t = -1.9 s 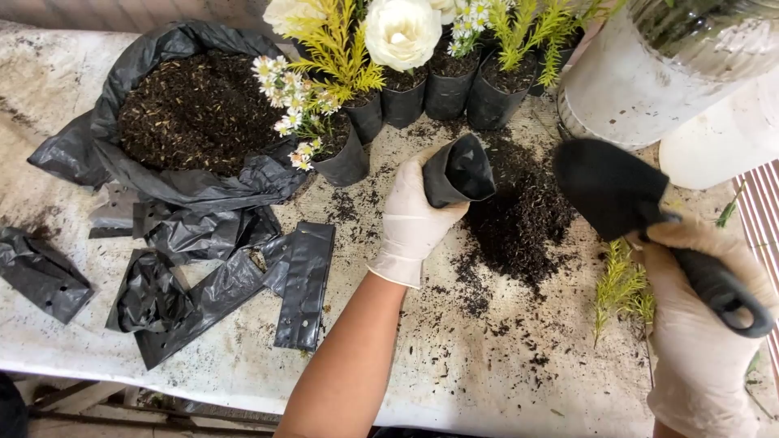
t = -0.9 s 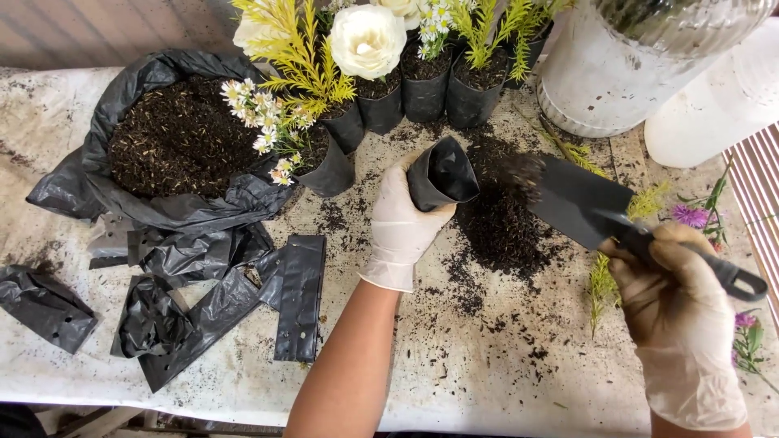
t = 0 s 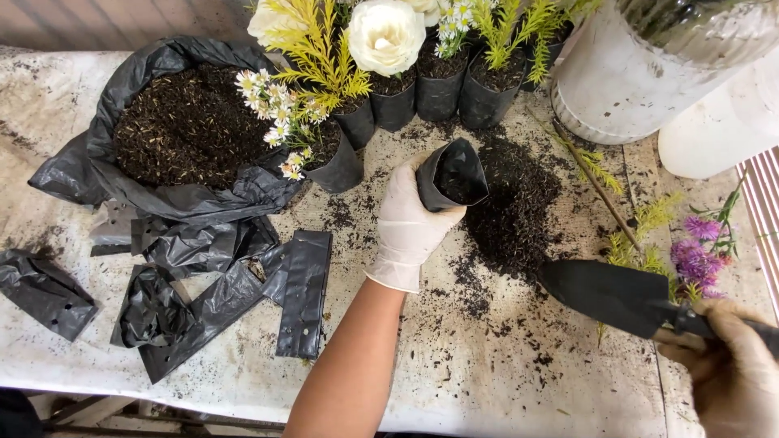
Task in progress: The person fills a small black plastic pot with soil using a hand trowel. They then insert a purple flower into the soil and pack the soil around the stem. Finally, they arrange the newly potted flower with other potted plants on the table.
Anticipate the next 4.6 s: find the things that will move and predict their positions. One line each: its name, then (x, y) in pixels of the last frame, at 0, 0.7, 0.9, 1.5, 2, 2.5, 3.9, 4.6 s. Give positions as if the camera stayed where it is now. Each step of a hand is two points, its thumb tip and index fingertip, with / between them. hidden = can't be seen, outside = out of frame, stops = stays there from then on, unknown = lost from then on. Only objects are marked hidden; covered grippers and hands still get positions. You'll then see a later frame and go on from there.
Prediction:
black hand trowel: (669, 315) (651, 259) (622, 222) (639, 233) (642, 245) (584, 202) (569, 205) (612, 248)
right hand: (714, 310)/(714, 309) (689, 275)/(698, 273) (651, 234)/(660, 225) (641, 251)/(657, 247) (668, 260)/(686, 256) (594, 235)/(605, 222) (573, 224)/(582, 216) (626, 262)/(638, 258)

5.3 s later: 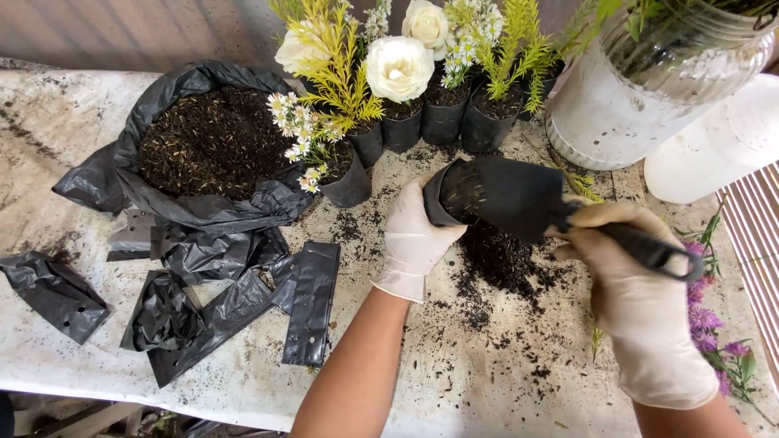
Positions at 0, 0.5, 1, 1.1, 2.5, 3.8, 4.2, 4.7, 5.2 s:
black hand trowel: (565, 213) (671, 282) (609, 259) (618, 259) (601, 245) (615, 289) (609, 259) (517, 202) (436, 214)
left hand: (465, 221)/(439, 176) (466, 221)/(435, 176) (467, 220)/(435, 175) (467, 220)/(435, 177) (465, 221)/(432, 175) (465, 221)/(433, 176) (465, 219)/(432, 177) (461, 219)/(430, 174) (463, 217)/(421, 162)
right hand: (574, 233)/(588, 222) (695, 289)/(704, 285) (624, 273)/(628, 264) (632, 273)/(641, 265) (618, 254)/(631, 250) (639, 289)/(642, 287) (633, 276)/(653, 273) (550, 202)/(556, 188) (490, 218)/(480, 201)

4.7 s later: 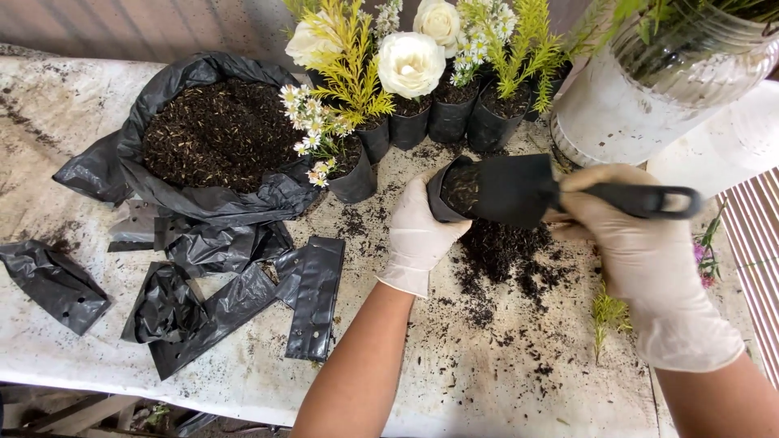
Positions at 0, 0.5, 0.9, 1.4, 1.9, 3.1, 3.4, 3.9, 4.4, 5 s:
black hand trowel: (555, 195) (505, 199) (557, 239) (546, 263) stops
small black plastic pot: (453, 191) (441, 194) (445, 188) (448, 190) (447, 190) (442, 187) (433, 199) (438, 192) (440, 202) (439, 190)
thin wooden stick: (615, 202) (615, 202) (615, 202) (615, 202) (596, 210) (499, 174) (464, 181) (483, 181) (477, 183) (476, 175)
left hand: (468, 219)/(438, 172) (471, 216)/(430, 160) (469, 210)/(428, 155) (464, 206)/(449, 185) (442, 191)/(440, 186) (433, 215)/(439, 200) (421, 206)/(431, 203) (433, 213)/(441, 204) (429, 212)/(438, 207) (423, 217)/(425, 203)
right hand: (563, 202)/(569, 188) (505, 216)/(497, 198) (534, 278)/(532, 251) (604, 241)/(623, 231) (596, 249)/(604, 242) (504, 149)/(495, 139) (458, 166)/(453, 159) (483, 157)/(472, 150) (468, 164)/(461, 165) (473, 166)/(459, 153)

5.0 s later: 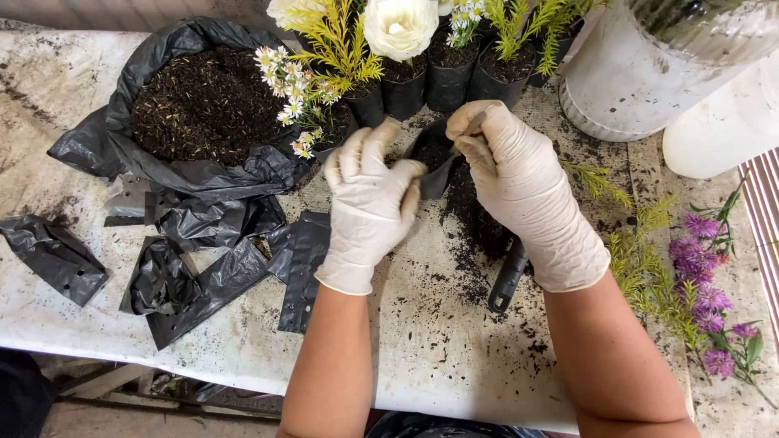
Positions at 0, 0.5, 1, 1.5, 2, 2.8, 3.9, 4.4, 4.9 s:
black hand trowel: (517, 249) (517, 249) (517, 249) (517, 249) (517, 249) (517, 249) (517, 249) (517, 249) (527, 234)
small black plastic pot: (433, 161) (428, 166) (433, 169) (440, 169) (439, 173) (436, 174) stops
thin wooden stick: (463, 141) (475, 126) (488, 132) (498, 134) (489, 136) (463, 144) (550, 136) (595, 190) (599, 193)
left hand: (417, 190)/(419, 175) (423, 193)/(431, 164) (418, 173)/(423, 170) (425, 163)/(427, 159) (412, 171)/(425, 165) (407, 173)/(426, 162) (418, 199)/(428, 198) (418, 200)/(423, 196) (419, 193)/(423, 196)
right hand: (464, 133)/(450, 118) (477, 122)/(476, 101) (495, 125)/(545, 45) (508, 119)/(567, 51) (502, 124)/(545, 53) (479, 134)/(506, 76) (560, 122)/(669, 43) (611, 266)/(583, 227) (554, 263)/(501, 252)

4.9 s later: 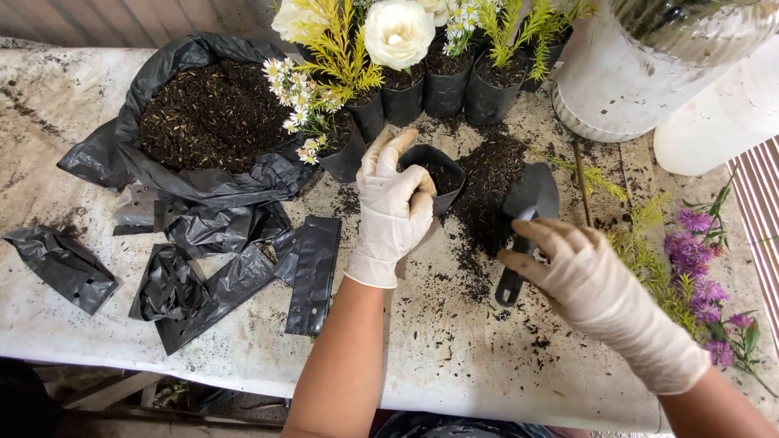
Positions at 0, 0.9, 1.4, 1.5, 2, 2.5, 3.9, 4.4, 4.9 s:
black hand trowel: (527, 221) (615, 302) (591, 239) (599, 237) (557, 170) (607, 240) (604, 205) (579, 231) (600, 199)
left hand: (421, 194)/(425, 197) (372, 179)/(391, 146) (385, 177)/(404, 141) (384, 177)/(410, 139) (385, 175)/(411, 134) (386, 175)/(412, 136) stops
right hand: (554, 259)/(502, 249) (610, 313)/(604, 303) (576, 251)/(588, 231) (589, 249)/(600, 229) (549, 202)/(570, 171) (595, 258)/(616, 252) (610, 216)/(624, 214) (590, 239)/(601, 237) (612, 222)/(634, 215)

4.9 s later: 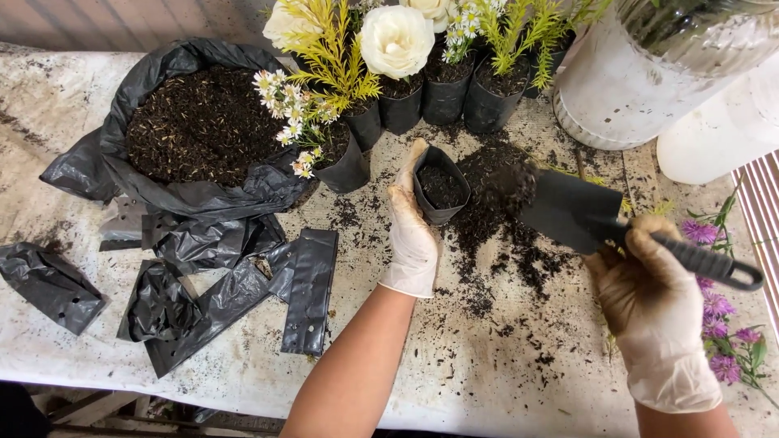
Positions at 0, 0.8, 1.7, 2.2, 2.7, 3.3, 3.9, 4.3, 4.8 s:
black hand trowel: (618, 229) (610, 236) (614, 211) (612, 199) (593, 191) (612, 210) (592, 193) (621, 271) (598, 240)
right hand: (621, 240)/(645, 234) (595, 239)/(614, 235) (616, 223)/(638, 216) (599, 208)/(611, 195) (582, 200)/(607, 195) (618, 215)/(639, 206) (580, 211)/(603, 200) (617, 284)/(631, 273) (597, 251)/(618, 246)

